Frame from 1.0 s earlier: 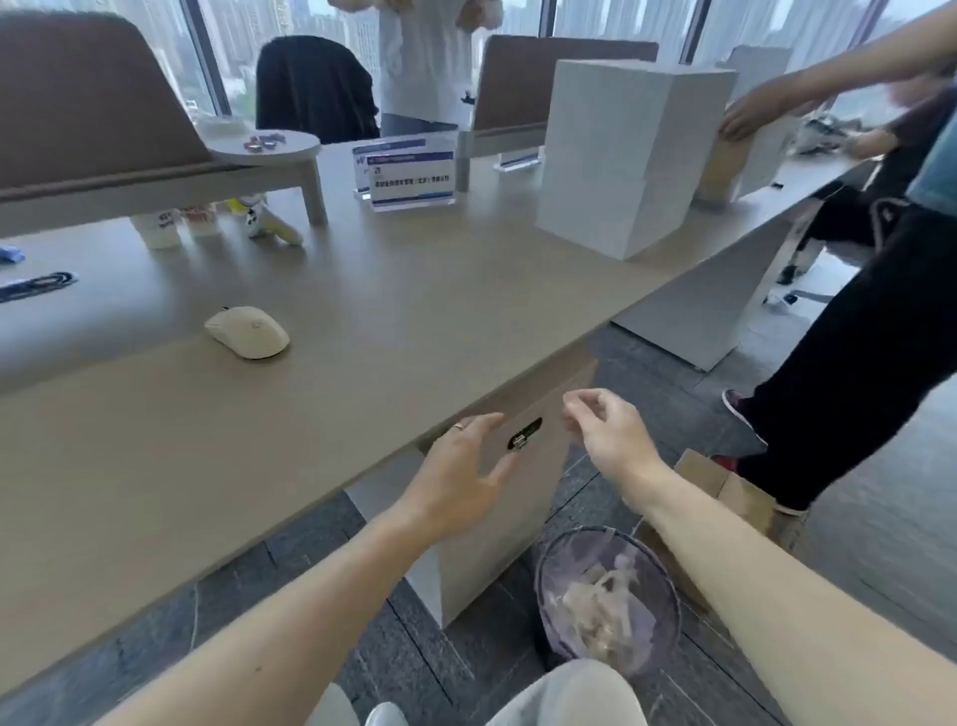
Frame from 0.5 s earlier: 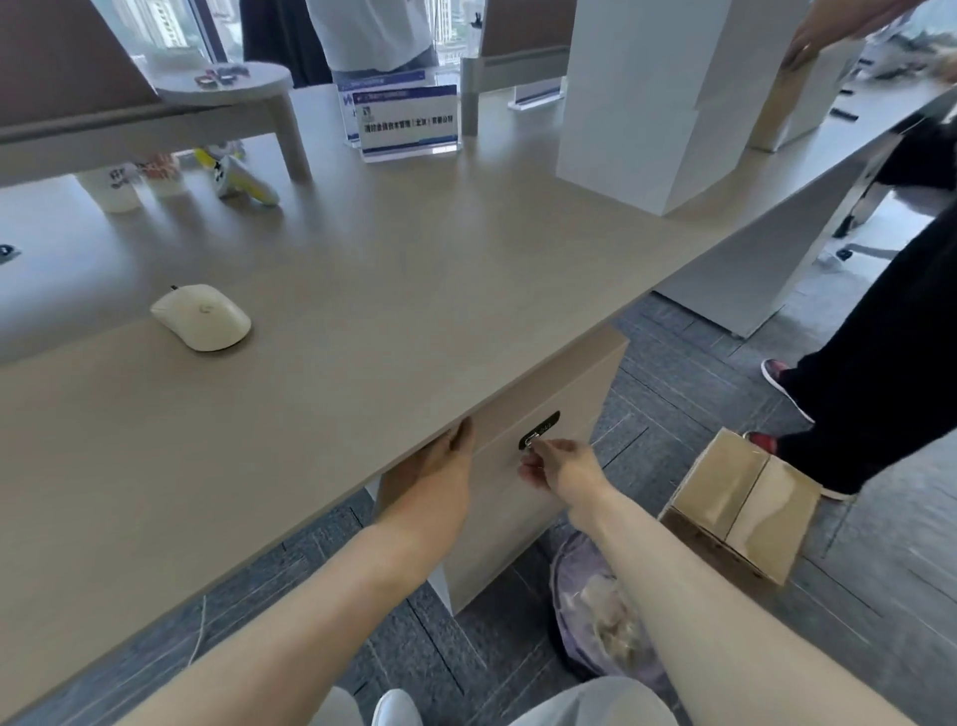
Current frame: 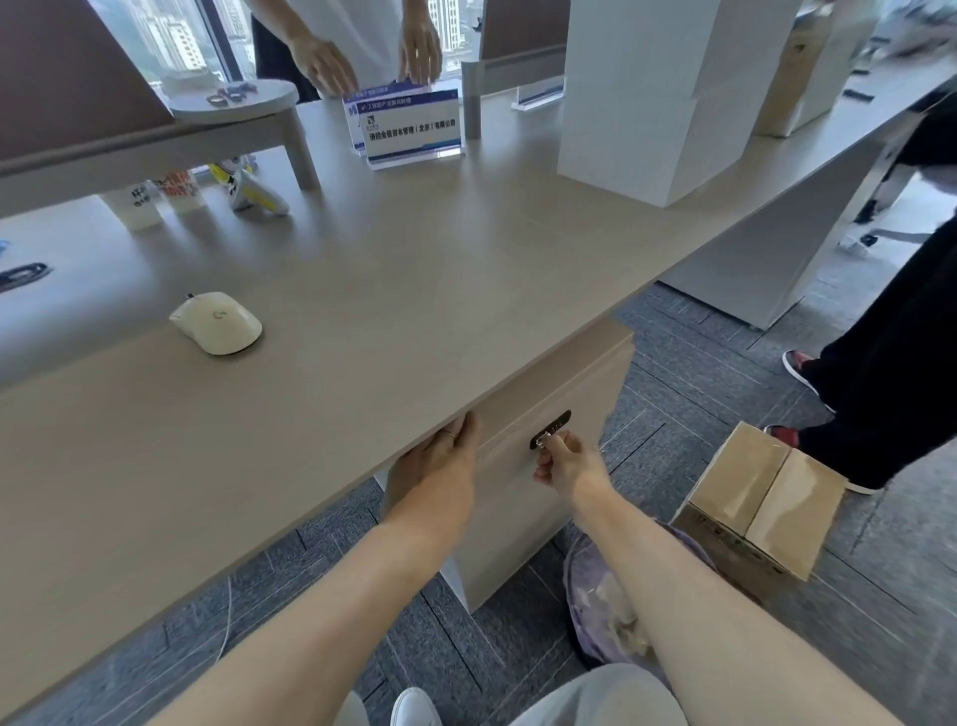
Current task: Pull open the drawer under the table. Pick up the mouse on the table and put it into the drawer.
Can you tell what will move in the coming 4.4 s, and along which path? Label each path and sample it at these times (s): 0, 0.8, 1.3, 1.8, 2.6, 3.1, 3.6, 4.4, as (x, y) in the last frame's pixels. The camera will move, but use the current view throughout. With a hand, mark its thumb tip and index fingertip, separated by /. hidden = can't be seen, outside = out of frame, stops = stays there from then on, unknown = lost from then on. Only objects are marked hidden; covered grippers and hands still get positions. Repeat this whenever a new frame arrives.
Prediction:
white computer mouse: (217, 323) (217, 323) (217, 323) (217, 323) (182, 322) (200, 323) (202, 332) (588, 352)
light wooden drawer with lock: (547, 434) (666, 546) (695, 575) stops
left hand: (436, 465)/(468, 391) (459, 482)/(485, 410) (456, 489)/(483, 414) (492, 473)/(516, 410) outside outside outside (333, 427)/(331, 360)
right hand: (547, 441)/(547, 452) (685, 562)/(667, 570) (719, 593)/(698, 604) (779, 512)/(778, 510) (128, 343)/(140, 300) (179, 341)/(168, 292) (181, 348)/(179, 311) (575, 372)/(579, 308)

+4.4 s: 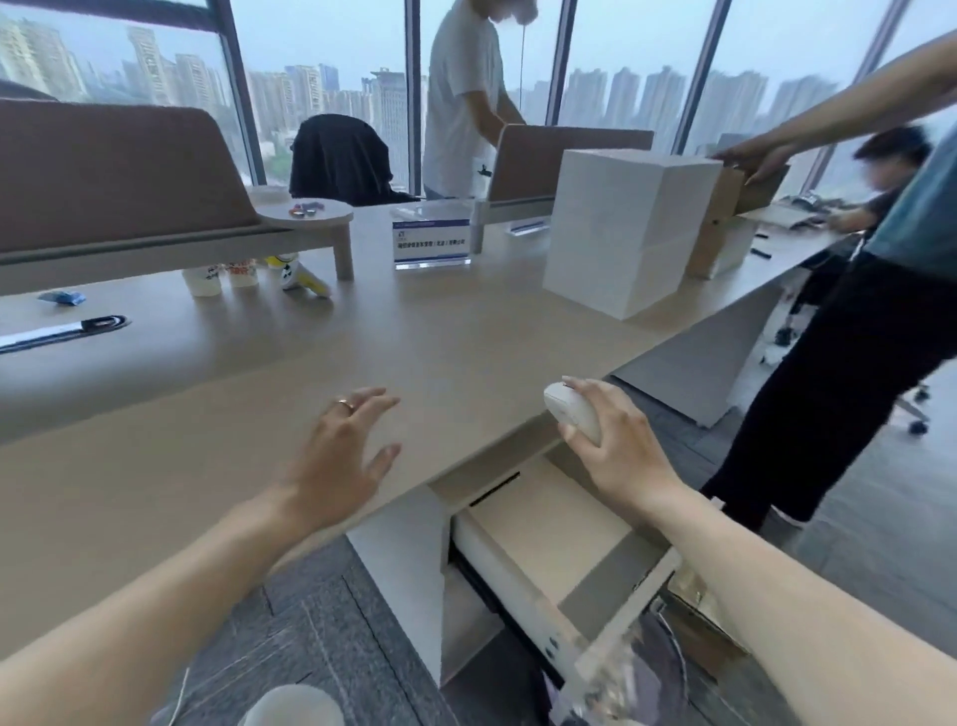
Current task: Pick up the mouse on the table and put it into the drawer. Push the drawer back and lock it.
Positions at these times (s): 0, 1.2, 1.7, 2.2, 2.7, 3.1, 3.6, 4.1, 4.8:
white computer mouse: (573, 410) (547, 520) (551, 510) (560, 498) (575, 515) (575, 515) (575, 515) hidden hidden
light wooden drawer with lock: (631, 617) (631, 617) (631, 617) (631, 617) (642, 603) (633, 596) (577, 543) (546, 492) (526, 482)
left hand: (393, 451)/(395, 404) (526, 521)/(518, 446) (524, 523)/(516, 446) (518, 520)/(514, 448) (522, 515)/(503, 459) (519, 515)/(491, 465) (511, 507)/(492, 467) (488, 506)/(494, 464) (485, 510)/(494, 459)
right hand: (565, 422)/(568, 381) (553, 543)/(557, 512) (558, 533)/(560, 502) (552, 519)/(571, 477) (661, 544)/(715, 513) (640, 572)/(635, 565) (581, 519)/(589, 511) (537, 484)/(559, 481) (522, 492)/(546, 469)

